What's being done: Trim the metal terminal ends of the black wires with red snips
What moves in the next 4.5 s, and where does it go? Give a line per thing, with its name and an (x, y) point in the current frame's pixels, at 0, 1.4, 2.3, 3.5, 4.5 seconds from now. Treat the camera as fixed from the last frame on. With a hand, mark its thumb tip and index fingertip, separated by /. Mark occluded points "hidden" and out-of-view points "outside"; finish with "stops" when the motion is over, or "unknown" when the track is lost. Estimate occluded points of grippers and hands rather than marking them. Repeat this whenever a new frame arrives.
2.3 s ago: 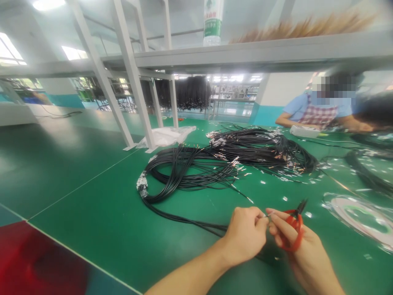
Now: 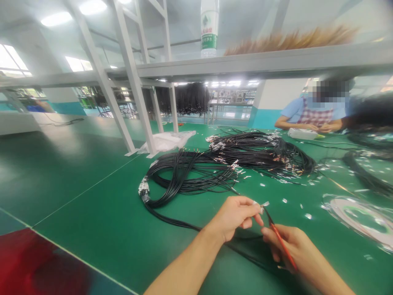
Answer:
red-handled snips: (278, 236) (302, 216) (299, 214) (281, 215) (273, 220)
black wire with metal terminal: (258, 209) (260, 209) (263, 216) (260, 209) (259, 214)
left hand: (267, 208)/(262, 214) (267, 213)/(259, 214) (272, 222)/(265, 219) (261, 211)/(258, 199) (261, 211)/(259, 195)
right hand: (258, 230)/(270, 249) (275, 211)/(272, 215) (276, 208)/(272, 210) (261, 208)/(260, 215) (255, 216)/(257, 220)

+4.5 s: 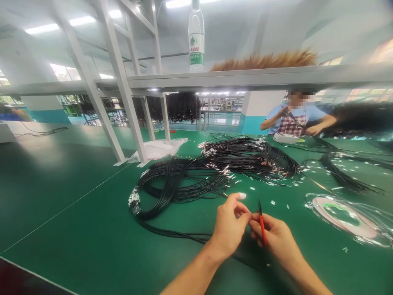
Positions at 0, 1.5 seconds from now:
red-handled snips: (262, 224) (275, 227)
right hand: (246, 221)/(248, 224) (289, 233)/(289, 242)

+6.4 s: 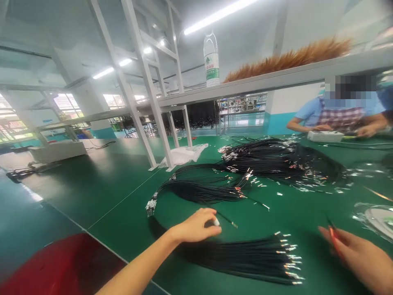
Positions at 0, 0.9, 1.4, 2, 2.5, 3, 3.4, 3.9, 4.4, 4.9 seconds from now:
red-handled snips: (334, 237) (322, 238) (318, 218) (313, 219) (313, 229) (298, 238) (294, 239) (296, 239) (298, 240) (314, 236)
black wire with metal terminal: hidden (280, 234) (285, 221) (281, 218) (283, 223) (272, 208) (274, 210) (275, 211) (273, 211) (285, 231)
left hand: (220, 233)/(219, 230) (277, 235)/(280, 238) (284, 225)/(286, 227) (286, 220)/(279, 226) (285, 224)/(283, 229) (270, 208)/(271, 213) (271, 212)/(273, 215) (274, 213)/(275, 218) (280, 214)/(275, 221) (280, 226)/(286, 237)
right hand: (320, 226)/(324, 243) (299, 228)/(306, 243) (293, 215)/(297, 225) (288, 215)/(290, 224) (291, 225)/(292, 231) (280, 232)/(297, 253) (274, 235)/(294, 259) (278, 236)/(297, 258) (281, 238)/(300, 258) (295, 231)/(294, 234)

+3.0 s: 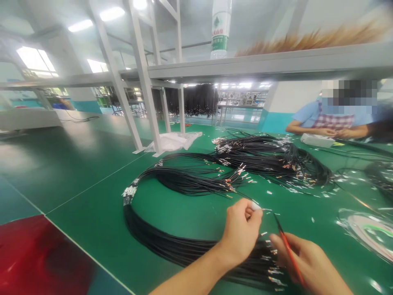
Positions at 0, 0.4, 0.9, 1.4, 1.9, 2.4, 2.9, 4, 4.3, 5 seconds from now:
red-handled snips: (286, 243) (281, 244) (282, 244) (283, 244) (304, 245) (283, 255) (299, 241) (291, 256) (299, 246) (294, 255)
black wire with metal terminal: (263, 211) (265, 213) (266, 214) (265, 214) (273, 236) (270, 246) (274, 223) (275, 247) (277, 245) (277, 255)
left hand: (261, 210)/(262, 215) (262, 214)/(264, 218) (265, 216)/(265, 221) (272, 219)/(265, 224) (269, 230)/(273, 241) (265, 246)/(268, 258) (272, 221)/(272, 224) (273, 247)/(276, 258) (274, 238)/(278, 247) (275, 249)/(277, 260)
right hand: (267, 236)/(281, 259) (261, 238)/(277, 264) (264, 240)/(280, 263) (266, 241)/(282, 262) (285, 237)/(281, 239) (275, 252)/(282, 265) (283, 230)/(294, 257) (280, 254)/(294, 272) (278, 245)/(289, 260) (275, 264)/(290, 274)

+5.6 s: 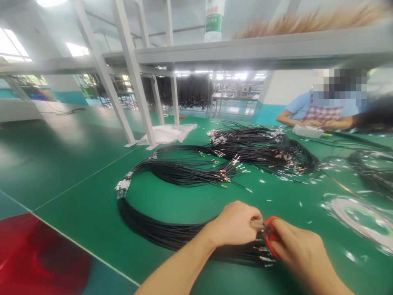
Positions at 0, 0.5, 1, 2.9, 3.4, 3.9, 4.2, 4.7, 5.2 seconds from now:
red-handled snips: (269, 233) (275, 227) (271, 229) hidden hidden (285, 218) (309, 214) (282, 217) (299, 212)
black wire with metal terminal: (258, 229) (253, 198) (257, 202) (264, 229) (264, 229) (267, 218) (256, 202) (260, 211) (261, 206)
left hand: (257, 227)/(260, 234) (258, 202)/(251, 203) (257, 206)/(257, 206) (265, 243)/(271, 247) (268, 242)/(270, 248) (263, 216)/(267, 221) (250, 201)/(253, 208) (257, 209)/(260, 217) (256, 207)/(258, 208)
right hand: (269, 234)/(272, 240) (261, 224)/(273, 241) (256, 226)/(268, 245) unknown

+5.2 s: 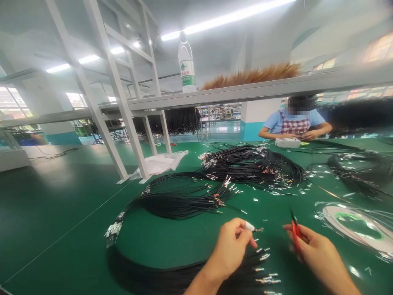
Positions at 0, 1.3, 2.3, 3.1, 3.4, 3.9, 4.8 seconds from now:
red-handled snips: (295, 231) (265, 240) (271, 237) (269, 236) (269, 237) (267, 236) (284, 236)
black wire with metal terminal: (256, 230) (252, 234) (249, 234) (247, 235) (249, 233) (248, 233) (244, 237)
left hand: (251, 233)/(255, 233) (248, 229)/(247, 222) (244, 226)/(243, 220) (238, 222)/(242, 217) (246, 234)/(254, 230) (246, 227)/(244, 219) (237, 239)/(243, 237)
right hand: (282, 230)/(283, 232) (250, 239)/(255, 249) (282, 241)/(278, 241) (285, 243)/(277, 243) (282, 241)/(279, 246) (283, 241)/(277, 243) (277, 228)/(283, 246)

